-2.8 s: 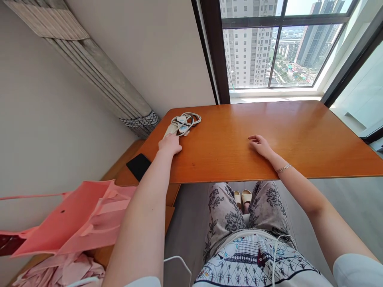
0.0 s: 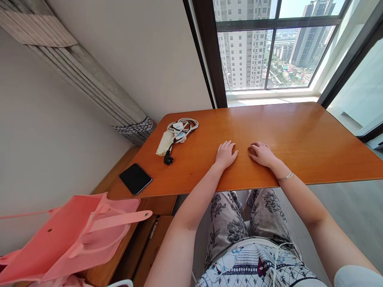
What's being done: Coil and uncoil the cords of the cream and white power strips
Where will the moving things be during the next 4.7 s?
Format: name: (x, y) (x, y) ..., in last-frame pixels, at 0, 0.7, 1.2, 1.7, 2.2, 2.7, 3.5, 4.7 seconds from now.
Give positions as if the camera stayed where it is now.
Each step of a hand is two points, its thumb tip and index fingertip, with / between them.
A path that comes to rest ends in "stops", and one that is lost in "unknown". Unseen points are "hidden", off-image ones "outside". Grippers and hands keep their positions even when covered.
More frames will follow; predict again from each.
white power strip with white cord: (179, 132) (179, 132) (179, 132) (179, 132) (179, 132) (179, 132) (180, 129) (195, 129)
left hand: (236, 151)/(235, 144) (236, 151)/(235, 145) (236, 151)/(234, 145) (236, 151)/(235, 145) (236, 151)/(235, 145) (227, 144)/(226, 135) (188, 138)/(176, 129) (202, 133)/(199, 135)

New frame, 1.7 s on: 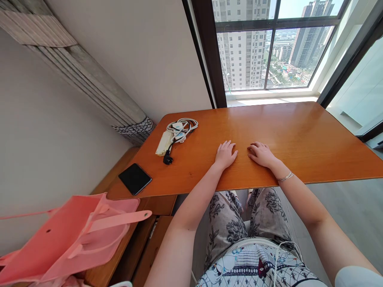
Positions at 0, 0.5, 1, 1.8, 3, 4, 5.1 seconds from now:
cream power strip with black cord: (163, 143) (163, 143) (163, 143) (162, 143) (170, 144) (215, 135) (215, 134)
white power strip with white cord: (178, 132) (178, 132) (178, 132) (179, 129) (194, 129) (242, 137) (240, 139)
left hand: (236, 151)/(235, 145) (236, 151)/(235, 145) (226, 144)/(225, 135) (187, 138)/(176, 129) (201, 133)/(199, 135) (240, 149)/(244, 144) (238, 150)/(233, 139)
right hand: (249, 154)/(247, 149) (249, 154)/(247, 149) (249, 154)/(247, 149) (248, 154)/(246, 149) (248, 154)/(246, 148) (251, 151)/(253, 136) (246, 146)/(245, 143)

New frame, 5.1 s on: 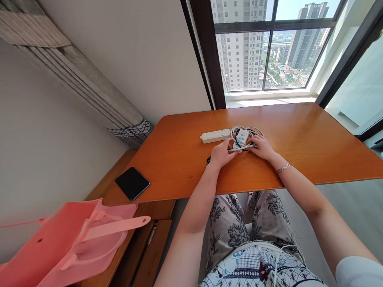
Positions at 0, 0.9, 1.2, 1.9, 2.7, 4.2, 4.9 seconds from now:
white power strip with white cord: (241, 140) (240, 141) (240, 142) (239, 141) (238, 143) (224, 151) (223, 150)
left hand: (238, 151)/(233, 140) (234, 145)/(229, 138) (235, 144)/(228, 138) (238, 143)/(233, 143) (238, 136)/(235, 134) (249, 145)/(237, 139) (238, 146)/(233, 139)
right hand: (246, 148)/(245, 145) (257, 130)/(258, 133) (249, 141)/(252, 132) unknown

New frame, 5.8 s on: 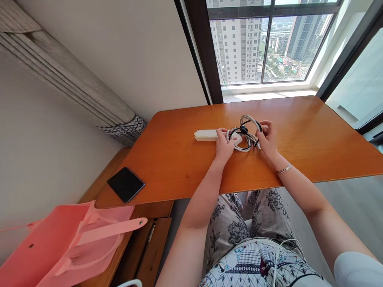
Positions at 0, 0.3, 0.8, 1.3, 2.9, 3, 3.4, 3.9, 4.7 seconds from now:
white power strip with white cord: (235, 140) (230, 143) (229, 141) (229, 141) (225, 143) (225, 143) (224, 144) (223, 145) (218, 150)
left hand: (233, 141)/(227, 132) (220, 132)/(213, 126) (216, 128)/(209, 123) (230, 139)/(235, 145) (243, 153)/(244, 150) (244, 153)/(244, 150) (244, 154)/(245, 151) (245, 154)/(245, 151) (250, 142)/(253, 139)
right hand: (257, 132)/(260, 125) (277, 122)/(281, 117) (276, 123)/(279, 119) (274, 123)/(276, 121) (265, 140)/(273, 136) (266, 140)/(273, 135) (269, 129)/(271, 129) (278, 121)/(281, 119) (268, 118)/(266, 119)

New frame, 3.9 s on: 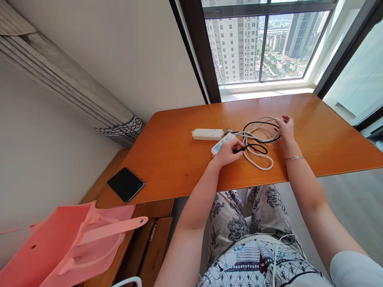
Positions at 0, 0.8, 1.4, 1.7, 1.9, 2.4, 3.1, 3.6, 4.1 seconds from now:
cream power strip with black cord: (208, 134) (200, 135) (199, 135) (198, 135) (198, 135) (196, 135) (193, 134) (195, 133) (192, 134)
white power strip with white cord: (221, 144) (216, 148) (215, 150) (215, 150) (214, 150) (206, 148) (197, 144) (200, 141) (204, 146)
left hand: (243, 152)/(243, 149) (248, 140)/(251, 137) (257, 152)/(258, 144) (258, 151)/(258, 145) (257, 148)/(256, 146) (230, 125)/(234, 128) (204, 118)/(216, 135) (233, 131)/(234, 138) (243, 145)/(246, 141)
right hand: (275, 119)/(278, 116) (265, 116)/(263, 117) (264, 116)/(256, 114) (258, 119)/(252, 114) (256, 121)/(250, 117) (250, 128)/(248, 127) (260, 127)/(261, 128) (297, 112)/(294, 106) (308, 111)/(314, 101)

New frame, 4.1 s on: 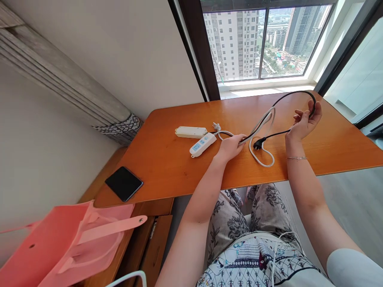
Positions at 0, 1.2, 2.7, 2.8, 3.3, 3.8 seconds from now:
white power strip with white cord: (203, 144) (197, 149) (193, 147) (193, 147) (198, 120) (204, 123)
left hand: (243, 143)/(246, 139) (216, 136)/(219, 131) (214, 132)/(221, 128) (216, 133)/(222, 129) (221, 120)/(229, 120) (225, 126)/(233, 125)
right hand: (309, 109)/(315, 98) (306, 111)/(308, 102) (288, 111)/(292, 104) (287, 112)/(291, 105) (282, 116)/(287, 107) (281, 116)/(285, 106)

